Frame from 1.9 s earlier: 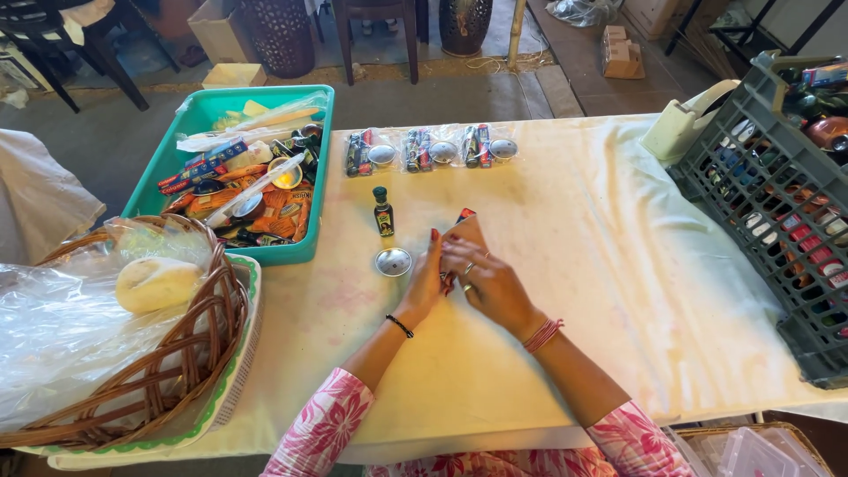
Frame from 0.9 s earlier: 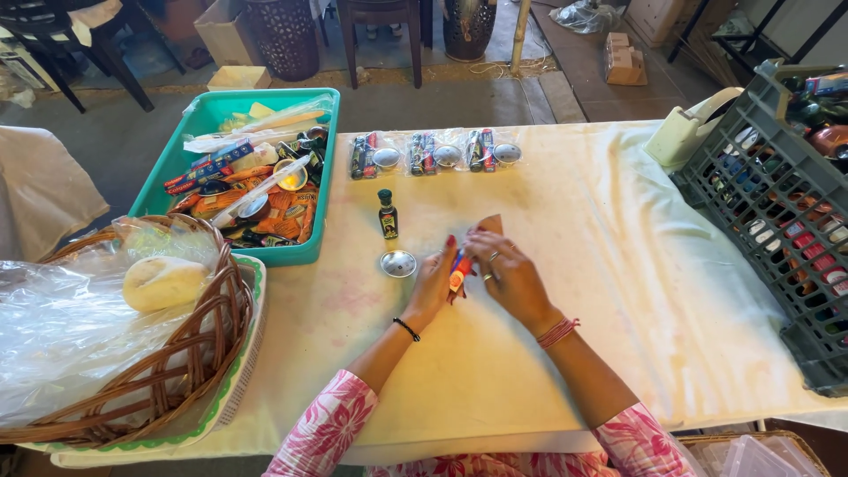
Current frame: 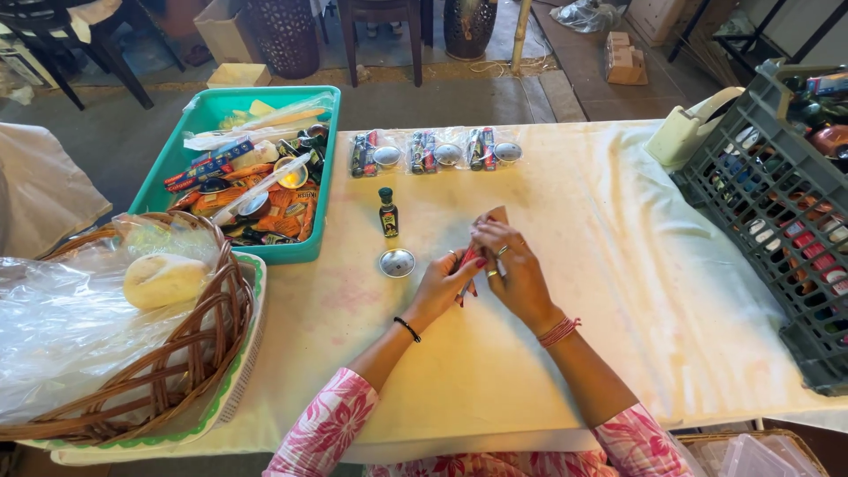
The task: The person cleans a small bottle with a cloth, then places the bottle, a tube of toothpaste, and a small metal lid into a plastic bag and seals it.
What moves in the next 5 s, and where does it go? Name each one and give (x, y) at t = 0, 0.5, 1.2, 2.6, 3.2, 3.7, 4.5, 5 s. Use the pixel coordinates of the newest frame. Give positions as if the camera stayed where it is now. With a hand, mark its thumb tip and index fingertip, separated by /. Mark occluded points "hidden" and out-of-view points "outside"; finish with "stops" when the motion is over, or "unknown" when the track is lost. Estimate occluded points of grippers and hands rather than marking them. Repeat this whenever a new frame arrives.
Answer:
red and blue Colgate toothpaste box: (470, 260) (468, 263) (458, 243) (466, 248) (468, 249) (482, 261) (461, 252) (481, 257)
small brown cloth: (494, 219) (483, 229) hidden hidden (465, 263) (512, 243) (507, 247) (504, 250)
left hand: (480, 262)/(481, 264) (464, 249)/(476, 249) (440, 238)/(457, 252) (464, 247)/(472, 236) (447, 239)/(469, 262) (478, 262)/(486, 264) (452, 243)/(465, 248) (475, 256)/(477, 245)
right hand: (490, 253)/(475, 231) (480, 258)/(471, 240) (460, 278)/(448, 258) (481, 260)/(477, 248) (463, 278)/(458, 258) (499, 244)/(497, 236) (475, 268)/(471, 256) (494, 244)/(493, 232)

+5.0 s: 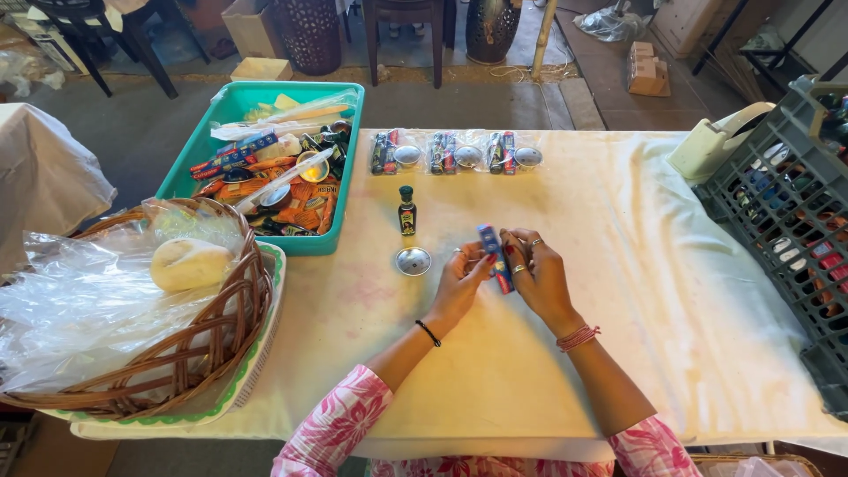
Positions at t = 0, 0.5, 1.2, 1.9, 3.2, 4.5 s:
small brown cloth: (519, 252) (509, 260) (512, 244) (492, 259) (524, 254) (503, 244)
left hand: (489, 257)/(492, 246) (486, 261)/(477, 240) (502, 276)/(494, 250) (488, 274)/(487, 243) (503, 276)/(497, 264) (498, 277)/(495, 257)
right hand: (509, 245)/(509, 234) (513, 259)/(504, 249) (516, 244)/(504, 224) (490, 269)/(478, 255) (512, 249)/(510, 242) (499, 257)/(500, 237)

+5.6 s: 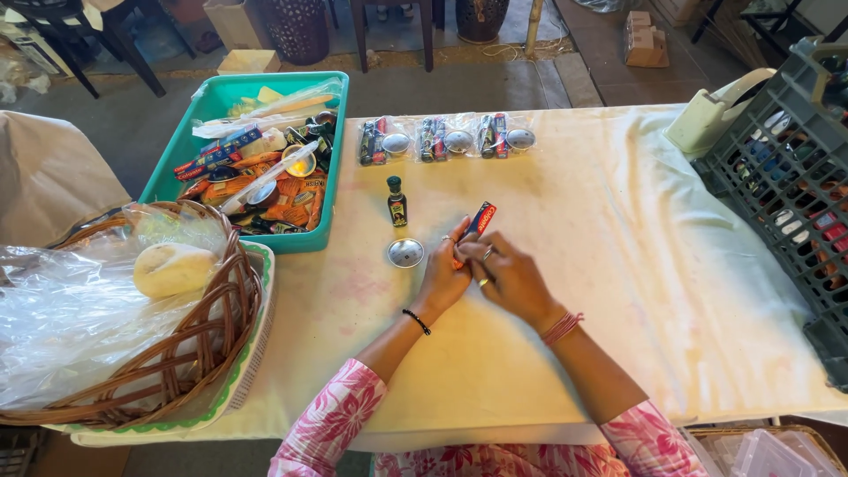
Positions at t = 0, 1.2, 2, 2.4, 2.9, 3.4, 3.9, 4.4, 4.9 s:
red and blue Colgate toothpaste box: (473, 232) (489, 248) (482, 250) (468, 246) (485, 236) (482, 241) (470, 250) (460, 234) (482, 242)
small brown cloth: hidden (519, 237) (488, 226) (479, 221) (506, 228) (494, 241) (499, 245) (510, 231) (510, 223)
left hand: (475, 257)/(467, 216) (490, 261)/(473, 211) (487, 260)/(484, 238) (478, 258)/(477, 243) (490, 266)/(478, 222) (483, 262)/(479, 235) (483, 260)/(478, 238) (471, 241)/(459, 227) (488, 254)/(487, 233)
right hand: (475, 262)/(462, 249) (518, 232)/(511, 220) (494, 247)/(491, 223) (484, 260)/(480, 224) (503, 243)/(504, 218) (505, 254)/(484, 237) (494, 243)/(485, 234) (511, 231)/(504, 214) (512, 235)/(503, 219)

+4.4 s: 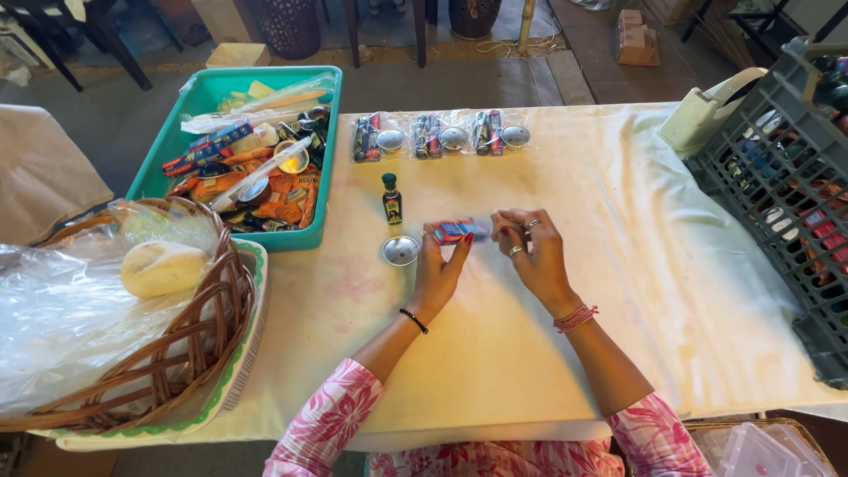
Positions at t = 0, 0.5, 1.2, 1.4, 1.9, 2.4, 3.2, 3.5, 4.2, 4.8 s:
red and blue Colgate toothpaste box: (457, 232) (479, 240) (478, 238) (476, 247) (472, 248) (476, 244) (482, 250) (476, 239) (454, 234) (458, 236)
small brown cloth: (507, 229) (507, 221) (488, 240) (509, 229) (500, 233) (484, 244) (508, 237) (518, 232) (495, 238) (507, 238)
left hand: (468, 239)/(456, 225) (485, 252)/(484, 231) (477, 253)/(476, 221) (483, 256)/(480, 227) (476, 255)/(477, 225) (476, 257)/(477, 224) (475, 248)/(486, 229) (469, 239)/(455, 214) (463, 237)/(451, 226) (473, 244)/(467, 226)
right hand: (508, 229)/(501, 212) (510, 233)/(501, 217) (488, 245)/(480, 235) (509, 233)/(503, 219) (496, 238)/(490, 229) (478, 248)/(474, 240) (506, 227)/(504, 218) (528, 211)/(522, 212) (490, 243)/(483, 231) (496, 232)/(496, 228)

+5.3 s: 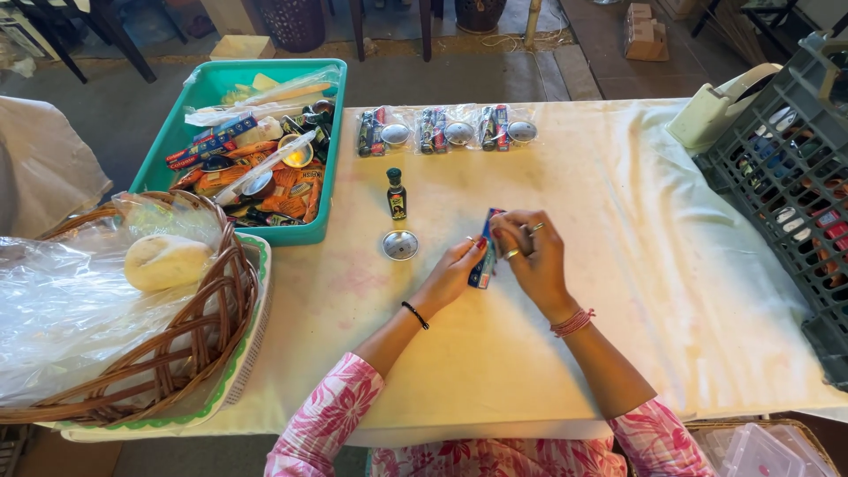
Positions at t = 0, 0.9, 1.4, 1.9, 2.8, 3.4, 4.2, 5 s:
red and blue Colgate toothpaste box: (486, 249) (445, 219) (432, 224) stops
small brown cloth: (510, 233) (502, 239) (501, 242) (504, 241) (507, 237) (485, 251) (516, 228) (521, 228)
small round metal lid: (399, 245) (399, 245) hidden hidden (482, 250) (473, 252) (464, 242) (468, 244)
left hand: (483, 242)/(495, 252) (445, 251)/(461, 220) (448, 233)/(432, 219) (417, 222)/(409, 213) (480, 244)/(477, 242) (459, 234)/(479, 240) (447, 225)/(478, 227) (448, 222)/(481, 236)
right hand: (502, 230)/(504, 219) (494, 239)/(500, 229) (496, 244)/(500, 235) (498, 243)/(503, 232) (495, 235)/(504, 228) (482, 251)/(472, 236) (539, 211)/(532, 205) (545, 217)/(527, 202)

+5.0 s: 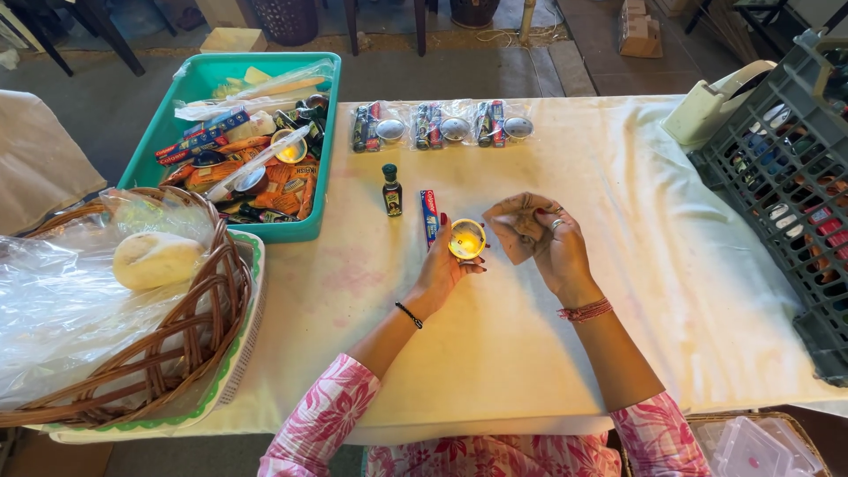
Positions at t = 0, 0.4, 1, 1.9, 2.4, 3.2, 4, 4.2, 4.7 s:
small brown cloth: (518, 224) (518, 217) (468, 225) (467, 242) (475, 236) (473, 253) (495, 244) (479, 244) (491, 243)
left hand: (444, 217)/(477, 232) (445, 218)/(482, 231) (445, 229)/(466, 230) (442, 228)/(471, 230) (445, 227)/(477, 234) (445, 228)/(478, 235) (461, 237)/(478, 256) (457, 229)/(480, 245) (458, 234)/(475, 248)
right hand: (542, 213)/(524, 198) (540, 214)/(533, 202) (468, 259)/(458, 242) (474, 261)/(460, 241) (484, 246)/(477, 228) (480, 263)/(471, 252) (490, 240)/(490, 226) (474, 255)/(469, 241) (487, 247)/(485, 235)

